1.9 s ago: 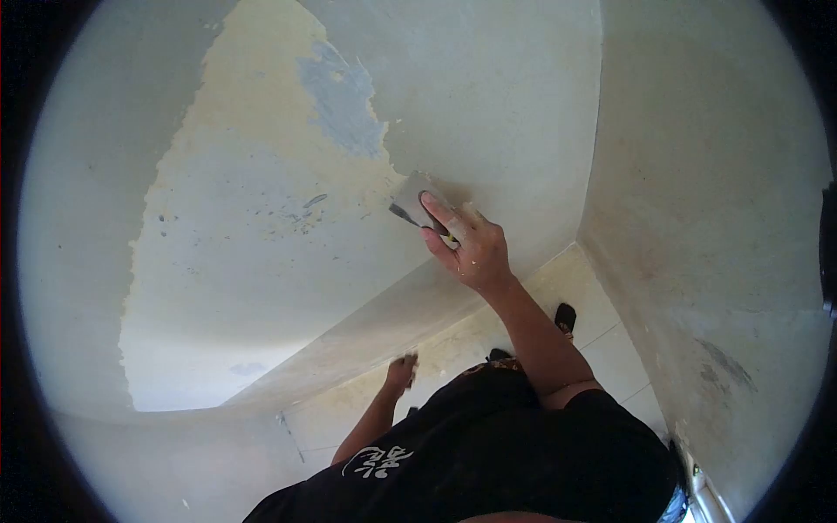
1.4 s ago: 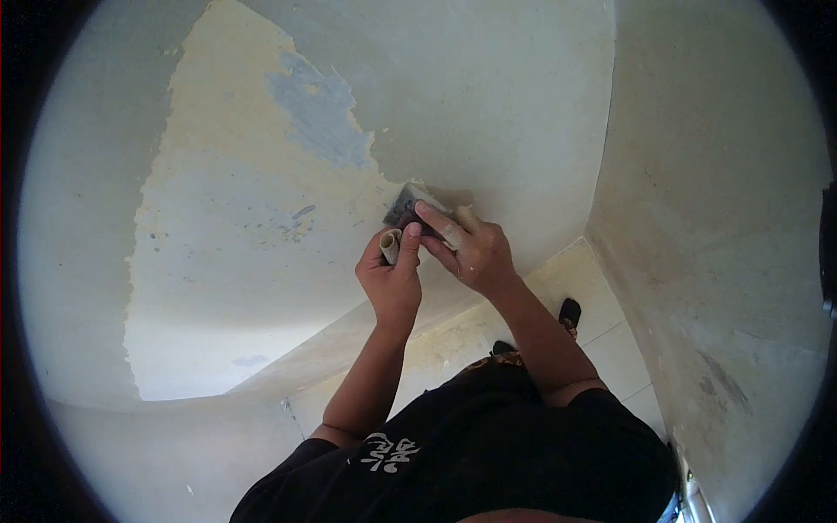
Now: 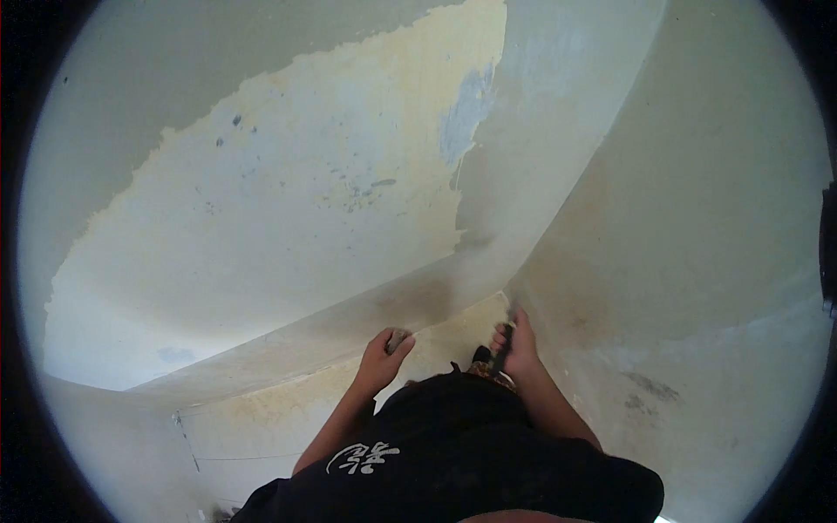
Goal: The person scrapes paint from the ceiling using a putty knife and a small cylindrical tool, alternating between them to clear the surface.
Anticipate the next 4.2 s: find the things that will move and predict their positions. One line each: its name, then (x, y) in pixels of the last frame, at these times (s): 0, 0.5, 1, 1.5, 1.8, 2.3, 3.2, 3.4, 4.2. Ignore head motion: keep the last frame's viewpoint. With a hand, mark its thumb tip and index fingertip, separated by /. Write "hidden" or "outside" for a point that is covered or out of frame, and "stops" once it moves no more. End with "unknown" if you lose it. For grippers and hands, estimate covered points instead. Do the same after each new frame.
putty knife with black and yellow handle: (507, 335) (416, 258) (423, 250) (422, 251) (417, 248) (419, 252) (422, 236) (451, 225) (439, 237)
small pale cylindrical tube tool: (395, 341) (359, 281) (363, 286) (367, 300) (363, 298) (364, 297) (358, 279) (386, 277) (387, 292)
left hand: (411, 342)/(406, 340) (370, 285)/(379, 274) (379, 288)/(385, 277) (374, 301)/(385, 286) (372, 301)/(383, 282) (381, 294)/(382, 289) (386, 261)/(385, 271) (413, 273)/(403, 270) (416, 285)/(412, 283)
right hand: (519, 305)/(504, 317) (438, 216)/(412, 245) (445, 207)/(416, 246) (442, 210)/(415, 250) (438, 207)/(410, 247) (452, 201)/(420, 224) (468, 187)/(436, 220) (486, 189)/(455, 215) (461, 206)/(431, 247)

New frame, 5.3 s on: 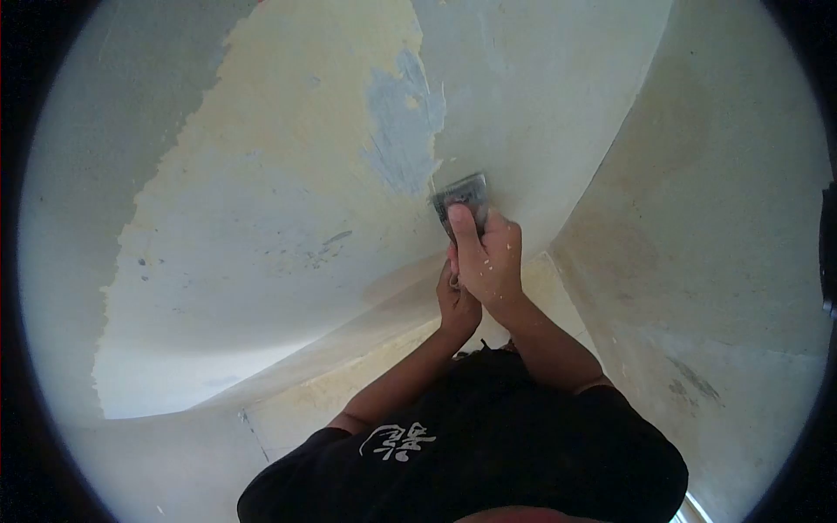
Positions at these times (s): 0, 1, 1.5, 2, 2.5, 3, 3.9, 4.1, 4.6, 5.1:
putty knife with black and yellow handle: (464, 222) (464, 224) (464, 221) (457, 215) (458, 216) (463, 222) (572, 361) (579, 370) (431, 304) (447, 284)
small pale cylindrical tube tool: (454, 282) (460, 289) (463, 286) (454, 288) (452, 291) (457, 298) hidden hidden (391, 333) (400, 307)
left hand: (468, 271)/(464, 245) (470, 270)/(469, 246) (474, 269)/(468, 245) (468, 273)/(465, 250) (462, 274)/(464, 256) (467, 280)/(470, 269) (390, 427)/(387, 422) (408, 375)/(402, 381) (403, 329)/(410, 321) (403, 308)/(415, 306)
right hand: (452, 211)/(457, 241) (451, 211)/(454, 236) (451, 211)/(457, 239) (448, 209)/(453, 243) (446, 209)/(450, 243) (455, 210)/(455, 249) (585, 400)/(577, 409) (589, 342)/(577, 347) (451, 276)/(444, 271) (459, 266)/(459, 253)

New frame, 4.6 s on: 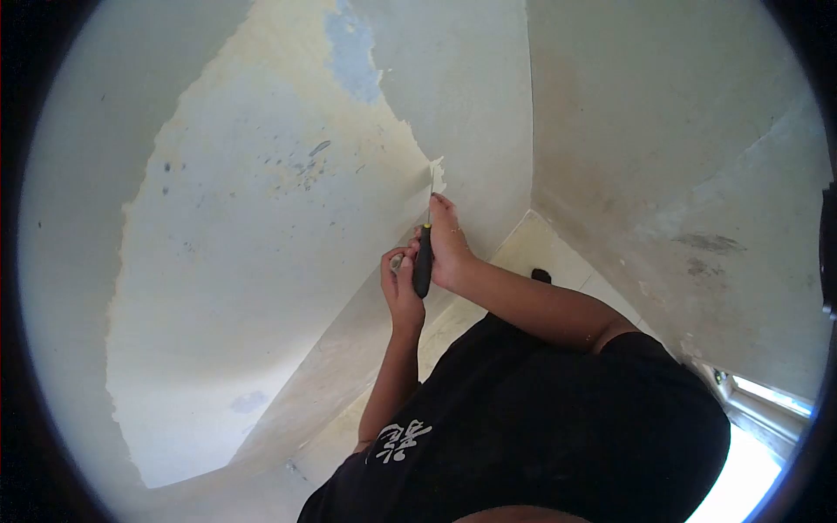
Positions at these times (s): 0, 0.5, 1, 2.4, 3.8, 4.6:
putty knife with black and yellow handle: (426, 229) (436, 209) (435, 219) (422, 221) (395, 118) (383, 73)
small pale cylindrical tube tool: (398, 265) (399, 234) (407, 257) (389, 253) (393, 164) (385, 129)
left hand: (407, 256)/(413, 251) (401, 232)/(413, 234) (415, 247)/(418, 244) (398, 246)/(404, 249) (399, 133)/(422, 150) (389, 93)/(419, 115)
right hand: (436, 197)/(430, 201) (441, 191)/(439, 188) (437, 194)/(437, 190) (428, 195)/(431, 191) (405, 144)/(390, 92) (399, 105)/(378, 48)

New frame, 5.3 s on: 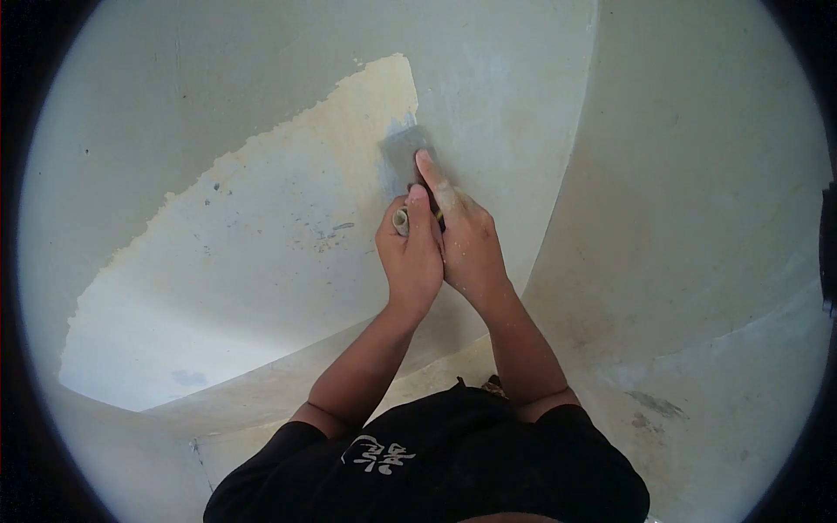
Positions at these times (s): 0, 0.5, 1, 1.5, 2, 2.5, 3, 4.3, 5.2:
putty knife with black and yellow handle: (420, 177) (487, 184) (561, 371) (421, 208) (419, 184) (422, 189) (419, 183) (421, 158) (432, 148)
small pale cylindrical tube tool: (402, 222) (446, 227) (426, 275) (411, 311) (365, 357) hidden hidden hidden hidden
left hand: (416, 190)/(433, 224) (470, 212)/(471, 220) (366, 382)/(368, 395) (433, 303)/(443, 312) (377, 351)/(382, 360) (360, 397)/(366, 402) (364, 415)/(365, 417) (365, 416)/(362, 411) (367, 408)/(367, 407)
right hand: (423, 210)/(426, 154) (473, 204)/(488, 157) (557, 343)/(564, 336) (416, 227)/(424, 184) (408, 210)/(421, 164) (412, 207)/(423, 158) (409, 195)/(423, 144) (407, 180)/(422, 130) (418, 172)/(431, 118)

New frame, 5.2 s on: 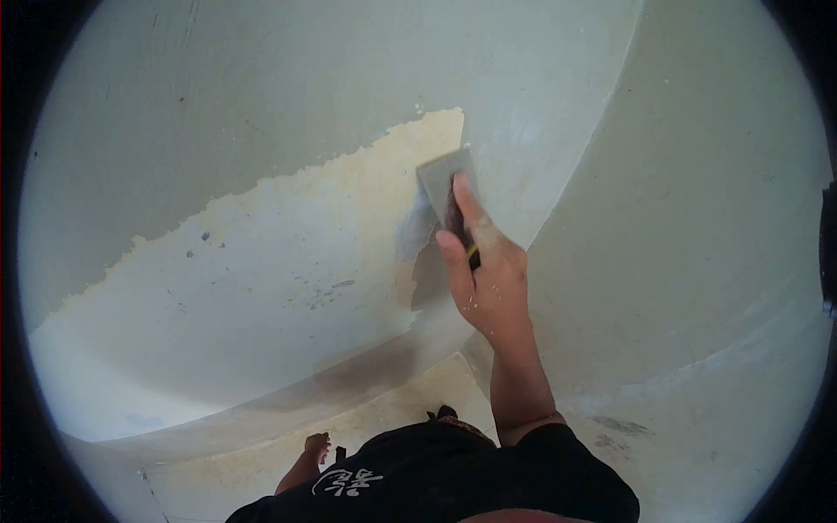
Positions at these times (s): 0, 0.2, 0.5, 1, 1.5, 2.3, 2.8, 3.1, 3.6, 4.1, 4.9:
putty knife with black and yellow handle: (458, 216) (460, 211) (457, 208) (458, 197) (456, 221) (458, 208) (461, 197) (459, 205) (475, 192) (462, 198) (462, 183)
right hand: (440, 238)/(459, 184) (443, 236)/(461, 177) (442, 234)/(460, 176) (439, 219)/(461, 157) (437, 231)/(458, 172) (440, 220)/(461, 159) (441, 217)/(461, 154) (442, 218)/(459, 155) (457, 211)/(478, 150) (443, 208)/(462, 145) (442, 208)/(462, 153)

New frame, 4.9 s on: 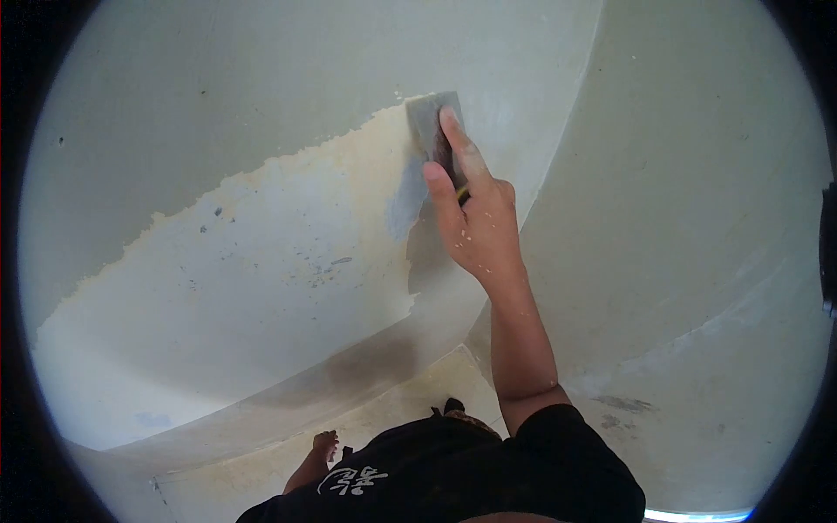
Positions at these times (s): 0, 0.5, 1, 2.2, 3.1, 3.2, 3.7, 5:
putty knife with black and yellow handle: (446, 158) (437, 194) hidden hidden (421, 332) (407, 327) (389, 318) (390, 319)
small pale cylindrical tube tool: hidden hidden hidden (456, 402) (363, 372) (352, 368) (336, 356) (351, 356)
left hand: (338, 435)/(341, 437) (337, 449)/(339, 442) (347, 415)/(348, 410) (464, 376)/(492, 373) (373, 370)/(377, 360) (362, 364)/(371, 353) (345, 351)/(351, 343) (369, 352)/(367, 342)
right hand: (429, 180)/(445, 132) (420, 218)/(438, 171) (549, 423)/(553, 419) (458, 377)/(461, 370) (436, 309)/(419, 334) (425, 300)/(404, 330) (404, 287)/(378, 318) (408, 286)/(380, 320)

